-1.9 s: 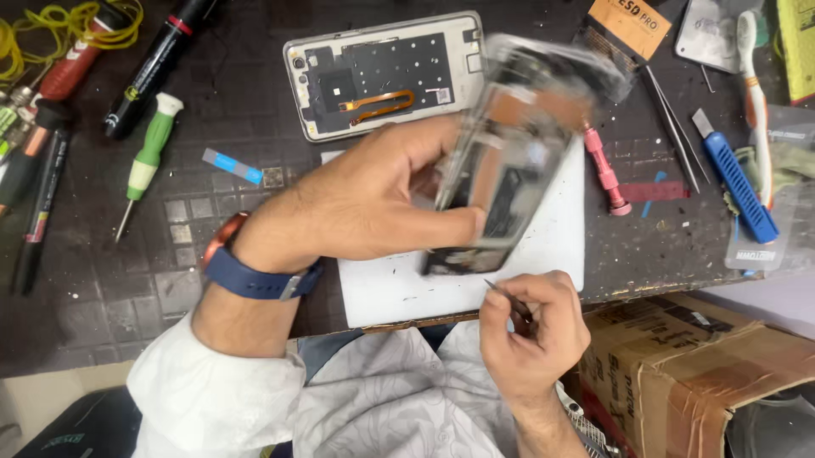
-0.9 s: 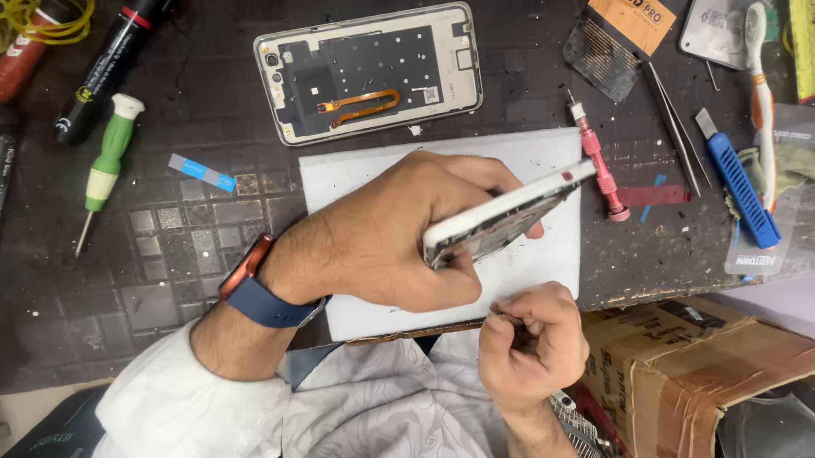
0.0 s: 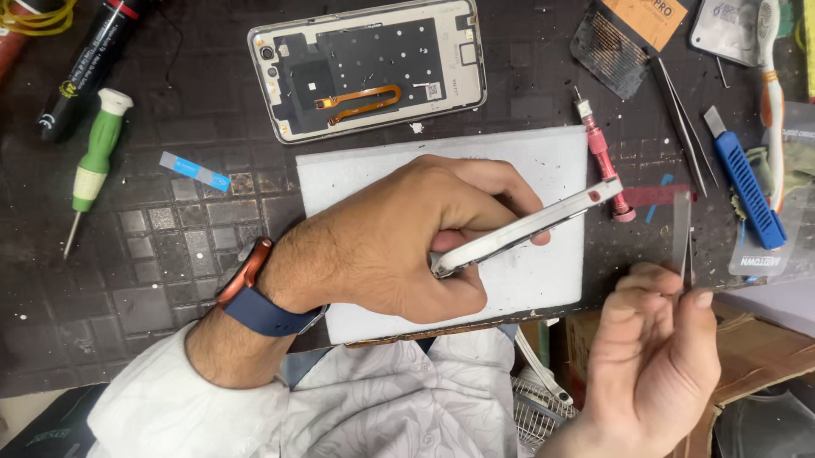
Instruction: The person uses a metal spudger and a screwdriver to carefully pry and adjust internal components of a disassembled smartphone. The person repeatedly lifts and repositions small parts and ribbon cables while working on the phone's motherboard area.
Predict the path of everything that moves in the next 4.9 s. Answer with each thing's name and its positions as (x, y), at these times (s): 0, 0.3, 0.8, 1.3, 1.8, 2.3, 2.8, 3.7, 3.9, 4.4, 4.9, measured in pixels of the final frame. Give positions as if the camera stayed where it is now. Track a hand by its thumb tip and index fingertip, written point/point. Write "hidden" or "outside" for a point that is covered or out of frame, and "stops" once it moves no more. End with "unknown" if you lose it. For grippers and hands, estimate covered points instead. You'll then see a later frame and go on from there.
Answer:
opened smartphone body with exposed internals: (527, 229) (527, 229) (536, 245) (550, 264) (550, 249) (545, 232) (547, 233) (491, 166) (450, 161) (418, 146) (492, 195)
long metal spudger: (681, 248) (685, 309) (646, 322) (649, 338) (668, 227) (658, 268) (635, 314) (676, 231) (690, 244) (696, 244) (699, 250)
left hand: (465, 285)/(522, 260) (467, 284)/(516, 265) (465, 299)/(460, 285) (469, 306)/(435, 279) (476, 293)/(476, 272) (468, 281)/(508, 263) (468, 279)/(486, 266) (483, 244)/(531, 109) (463, 238)/(516, 98) (410, 213)/(474, 88) (478, 214)/(535, 130)
right hand: (707, 299)/(683, 277) (662, 331)/(649, 315) (589, 307)/(593, 281) (560, 294)/(576, 280) (567, 232)/(565, 232) (576, 272)/(568, 255) (548, 278)/(558, 258) (644, 245)/(607, 233) (650, 250)/(627, 227) (618, 240)/(626, 220) (623, 243)/(638, 226)

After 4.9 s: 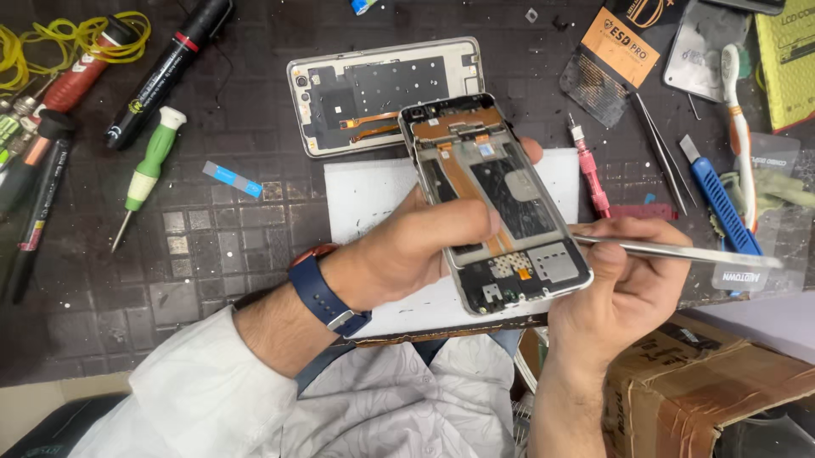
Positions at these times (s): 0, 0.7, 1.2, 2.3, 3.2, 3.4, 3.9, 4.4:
opened smartphone body with exposed internals: (494, 204) (483, 207) (482, 208) (477, 202) (488, 208) (496, 216) (486, 218) (479, 209)
long metal spudger: (675, 252) (685, 365) (623, 381) (603, 389) (579, 377) (597, 383) (603, 385) (609, 363)
left hand: (482, 218)/(529, 151) (508, 239)/(525, 170) (512, 236)/(526, 163) (513, 245)/(526, 164) (520, 257)/(526, 166) (526, 276)/(534, 165) (515, 326)/(552, 199) (536, 312)/(554, 169)
right hand: (609, 247)/(623, 235) (647, 336)/(650, 330) (576, 351)/(613, 353) (569, 352)/(611, 363) (566, 355)/(595, 370) (582, 355)/(606, 377) (589, 365)/(606, 370) (591, 344)/(604, 348)

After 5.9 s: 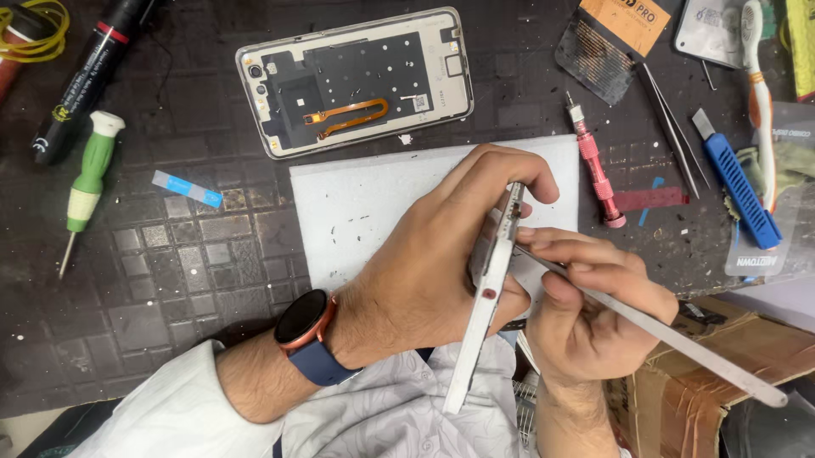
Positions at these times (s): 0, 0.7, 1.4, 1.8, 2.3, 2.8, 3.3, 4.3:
opened smartphone body with exposed internals: (488, 290) (515, 316) (510, 320) (515, 321) (532, 329) (537, 330) (452, 238) (466, 251)
long metal spudger: (649, 324) (556, 385) (547, 396) (546, 398) (556, 414) (618, 391) (697, 361) (648, 343)
left hand: (513, 285)/(539, 193) (540, 310)/(542, 208) (543, 284)/(548, 213) (546, 292)/(555, 215) (545, 295)/(562, 205) (552, 292)/(570, 202) (557, 255)/(571, 168) (540, 286)/(548, 185)
right hand: (551, 270)/(597, 267) (508, 281)/(524, 279) (512, 264)/(520, 282) (513, 270)/(525, 284) (507, 272)/(532, 277) (509, 275)/(530, 274) (617, 308)/(653, 297) (565, 267)/(601, 276)

